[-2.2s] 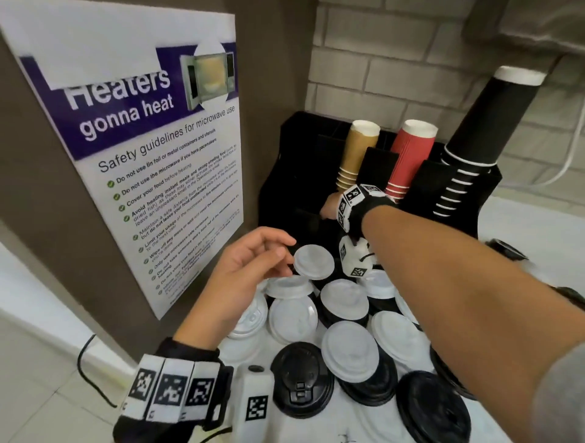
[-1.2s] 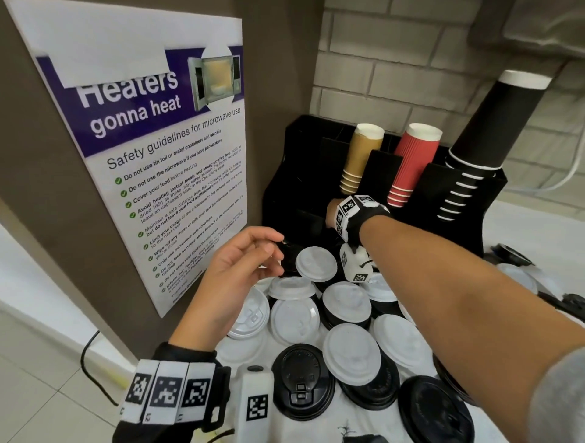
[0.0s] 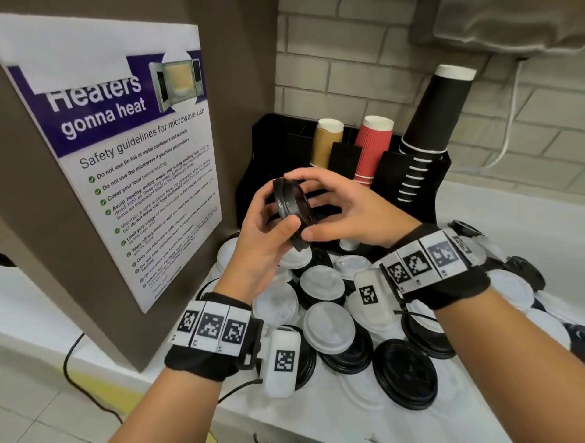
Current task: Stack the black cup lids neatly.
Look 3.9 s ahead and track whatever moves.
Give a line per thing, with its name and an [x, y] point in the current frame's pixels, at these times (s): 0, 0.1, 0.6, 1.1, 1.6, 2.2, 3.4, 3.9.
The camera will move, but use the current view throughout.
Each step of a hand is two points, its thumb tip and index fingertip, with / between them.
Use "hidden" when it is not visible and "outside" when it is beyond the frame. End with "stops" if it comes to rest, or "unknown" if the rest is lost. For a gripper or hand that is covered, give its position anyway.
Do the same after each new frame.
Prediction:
stack of black cup lids: [292, 212] [294, 216] [290, 214] [251, 214] [240, 214] [239, 215] [243, 226] [212, 201]
black cup lid: [300, 359] [300, 359] [300, 359] [300, 359] [285, 366] [285, 232] hidden hidden
left hand: [308, 215]/[289, 184] [305, 211]/[291, 187] [279, 195]/[295, 189] [232, 189]/[257, 191] [223, 186]/[251, 193] [240, 192]/[240, 175] [241, 199]/[245, 193] [210, 175]/[211, 165]
right hand: [302, 233]/[288, 176] [305, 235]/[291, 179] [303, 231]/[285, 176] [284, 263]/[282, 244] [284, 380]/[256, 347] [280, 235]/[286, 207] [254, 206]/[250, 183] [236, 316]/[196, 286]

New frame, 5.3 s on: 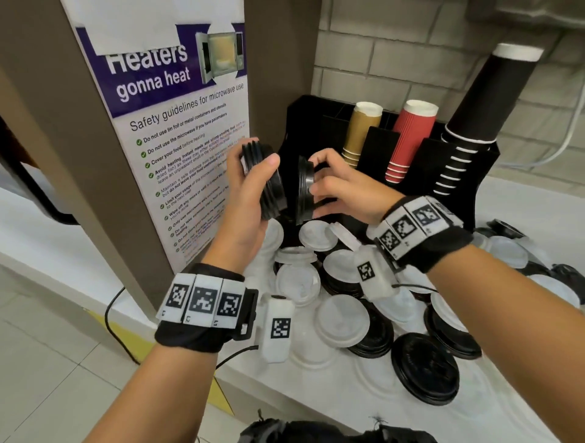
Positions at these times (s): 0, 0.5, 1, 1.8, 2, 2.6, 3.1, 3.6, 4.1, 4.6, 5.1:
stack of black cup lids: [266, 180] [292, 193] [270, 162] [265, 158] [263, 159] [263, 171] [283, 188] [269, 183] [259, 174] [260, 176] [272, 183]
black cup lid: hidden hidden hidden [266, 227] [264, 226] [305, 182] [293, 185] hidden hidden hidden hidden
black cup lid: hidden hidden hidden hidden hidden [287, 232] [287, 232] [287, 232] [281, 235] [278, 214] [292, 185]
white cup lid: [318, 235] [318, 235] [318, 235] [318, 235] [318, 235] [318, 235] [318, 235] [318, 235] [308, 232] [298, 229] [281, 227]
left hand: [279, 157]/[267, 143] [298, 166]/[293, 155] [280, 144]/[269, 129] [276, 141]/[266, 127] [272, 141]/[264, 128] [274, 151]/[267, 138] [282, 162]/[287, 156] [274, 165]/[271, 156] [267, 155]/[260, 143] [265, 158]/[259, 143] [276, 163]/[271, 149]
right hand: [304, 189]/[308, 172] [303, 192]/[294, 163] [272, 248]/[265, 213] [269, 235]/[263, 209] [263, 240]/[266, 209] [291, 184]/[293, 169] [294, 197]/[287, 158] [285, 179]/[283, 184] [283, 241]/[293, 240] [262, 209]/[272, 177] [292, 177]/[287, 167]

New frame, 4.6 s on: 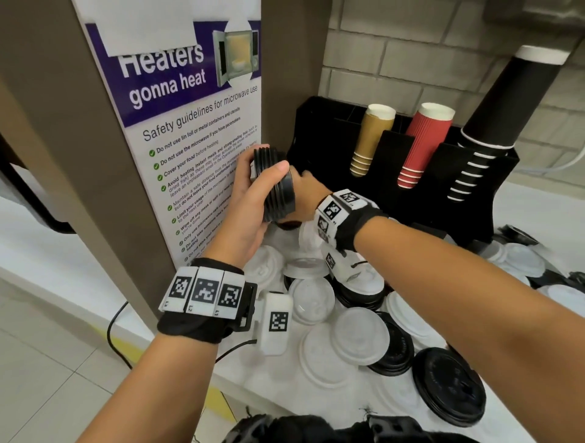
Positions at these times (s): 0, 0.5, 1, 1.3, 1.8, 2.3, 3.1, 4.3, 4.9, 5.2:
stack of black cup lids: [275, 185] [287, 192] [289, 192] [279, 190] [269, 189] [265, 186] [278, 200] [317, 207] [301, 209] [305, 211]
black cup lid: [289, 222] [311, 195] hidden hidden hidden hidden hidden hidden hidden hidden
black cup lid: hidden hidden hidden hidden [291, 279] [291, 279] [321, 229] hidden hidden hidden
black cup lid: [356, 294] [356, 294] [356, 294] [356, 294] [356, 294] [356, 294] [356, 294] [356, 294] [360, 286] [358, 262]
white cup lid: [310, 237] [297, 239] [297, 239] [297, 239] [297, 239] hidden hidden hidden hidden hidden
white cup lid: [312, 299] [312, 299] [312, 299] [312, 299] [310, 297] [296, 278] [308, 289] [308, 289] hidden hidden
white cup lid: [362, 279] [362, 279] [362, 279] [362, 279] [362, 279] [362, 279] [362, 279] [363, 276] [313, 275] [313, 275]
left hand: [282, 166]/[274, 150] [293, 172]/[285, 156] [294, 173]/[284, 160] [286, 172]/[272, 156] [274, 171]/[263, 155] [270, 168]/[260, 151] [285, 182]/[274, 164] [327, 195]/[312, 173] [309, 197]/[298, 176] [315, 198]/[303, 180]
right hand: [272, 216]/[281, 182] [309, 186]/[303, 174] [309, 166]/[300, 167] [286, 276]/[303, 250] [304, 316]/[285, 269] [285, 256]/[283, 246] [322, 248]/[314, 212] [363, 297]/[352, 252] [363, 308]/[349, 263] [362, 279]/[350, 242]

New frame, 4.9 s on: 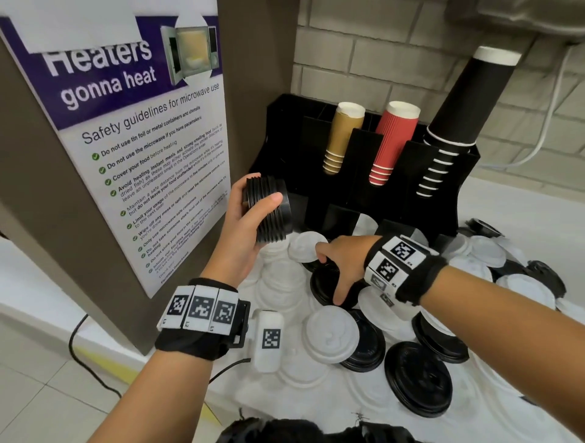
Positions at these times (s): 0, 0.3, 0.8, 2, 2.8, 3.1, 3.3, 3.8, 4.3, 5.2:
stack of black cup lids: [269, 209] [273, 211] [301, 220] [273, 209] [327, 232] [338, 236] [337, 235] [305, 236] [289, 231] [312, 239]
black cup lid: [331, 284] [328, 260] [323, 218] hidden hidden hidden hidden hidden hidden hidden
black cup lid: [323, 261] [323, 261] [323, 261] [322, 258] [361, 236] [367, 239] hidden hidden hidden hidden
black cup lid: hidden hidden [366, 280] [366, 280] [366, 280] [366, 280] [366, 280] [366, 280] [366, 280] [370, 223]
white cup lid: [307, 247] [307, 247] [307, 247] [295, 242] hidden hidden hidden hidden hidden hidden
white cup lid: hidden hidden [368, 267] [368, 267] [368, 267] [368, 267] [368, 267] [368, 267] [344, 244] hidden
left hand: [275, 197]/[265, 176] [282, 198]/[271, 180] [309, 207]/[308, 188] [281, 195]/[272, 178] [336, 223]/[327, 195] [341, 225]/[335, 199] [333, 216]/[342, 210] [279, 213]/[315, 210] [264, 211]/[296, 214] [290, 213]/[320, 217]
right hand: [335, 305]/[322, 261] [333, 277]/[322, 240] [322, 232]/[315, 193] [316, 268]/[320, 231] [355, 250]/[357, 202] [358, 253]/[360, 202] [352, 247]/[355, 197] [355, 232]/[365, 227] [337, 257]/[345, 225] [371, 232]/[371, 194]

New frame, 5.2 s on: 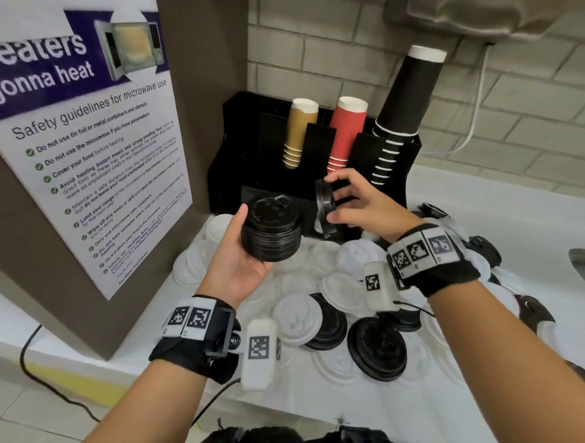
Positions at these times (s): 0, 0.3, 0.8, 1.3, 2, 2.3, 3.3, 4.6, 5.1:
stack of black cup lids: [271, 228] [294, 240] [313, 245] [272, 220] [255, 217] [264, 223] [340, 263] [325, 257] [335, 256]
black cup lid: [324, 209] [317, 224] [322, 230] hidden hidden hidden hidden hidden hidden
black cup lid: [326, 323] [326, 323] [326, 323] [326, 323] [305, 314] [318, 241] [351, 248] hidden hidden
black cup lid: [377, 348] [377, 348] [377, 348] [377, 348] [377, 348] [377, 348] [377, 348] [363, 244] [347, 244]
white cup lid: [296, 319] [296, 319] [296, 319] [297, 316] [273, 266] hidden hidden hidden hidden
left hand: [247, 205]/[279, 208] [273, 213]/[307, 218] [286, 218]/[324, 226] [248, 201]/[279, 202] [229, 198]/[257, 196] [242, 206]/[271, 202] [318, 235]/[350, 240] [312, 233]/[341, 236] [313, 230]/[345, 235]
right hand: [326, 218]/[325, 183] [317, 234]/[314, 202] [316, 245]/[310, 213] [294, 350]/[287, 279] [312, 335]/[289, 292] [319, 255]/[322, 212] [342, 262]/[351, 245] [349, 258]/[365, 212] [339, 254]/[335, 210]

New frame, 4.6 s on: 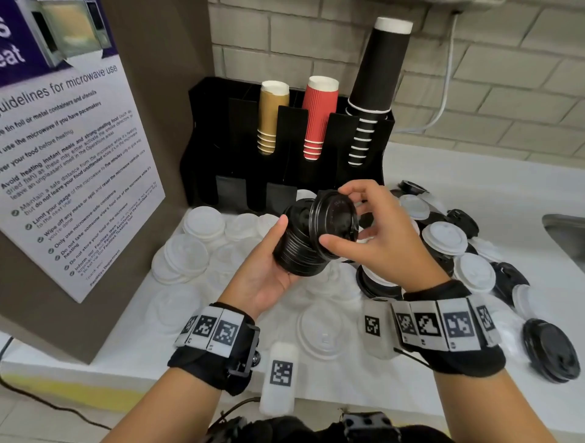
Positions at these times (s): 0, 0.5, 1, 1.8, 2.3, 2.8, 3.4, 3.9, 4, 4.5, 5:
stack of black cup lids: [302, 240] [312, 239] [277, 215] [258, 205] [259, 196] [280, 210] [319, 224] [293, 207] [293, 210] [281, 212] [283, 213]
black cup lid: [334, 224] [320, 225] hidden hidden hidden hidden hidden hidden hidden hidden hidden
black cup lid: hidden hidden hidden [340, 248] [318, 213] [314, 192] [328, 204] hidden hidden hidden hidden
white cup lid: hidden hidden [336, 242] [322, 275] stops
white cup lid: hidden hidden [380, 271] [380, 271] [380, 271] hidden hidden [382, 268] [382, 267] [364, 247] [353, 243]
left hand: [287, 217]/[317, 219] [287, 215]/[320, 217] [250, 198]/[284, 198] [232, 187]/[264, 188] [235, 177]/[267, 177] [257, 185]/[290, 188] [292, 197]/[324, 199] [276, 190]/[288, 185] [274, 193]/[288, 188] [258, 198]/[275, 190] [261, 195]/[277, 190]
right hand: [324, 239]/[337, 192] [314, 236]/[308, 192] [345, 259]/[327, 220] [356, 267]/[321, 231] [314, 232]/[311, 190] [311, 201]/[325, 155] [321, 212]/[316, 169] [393, 290]/[358, 237] [394, 293]/[357, 247] [364, 273]/[345, 237] [358, 270]/[367, 239]

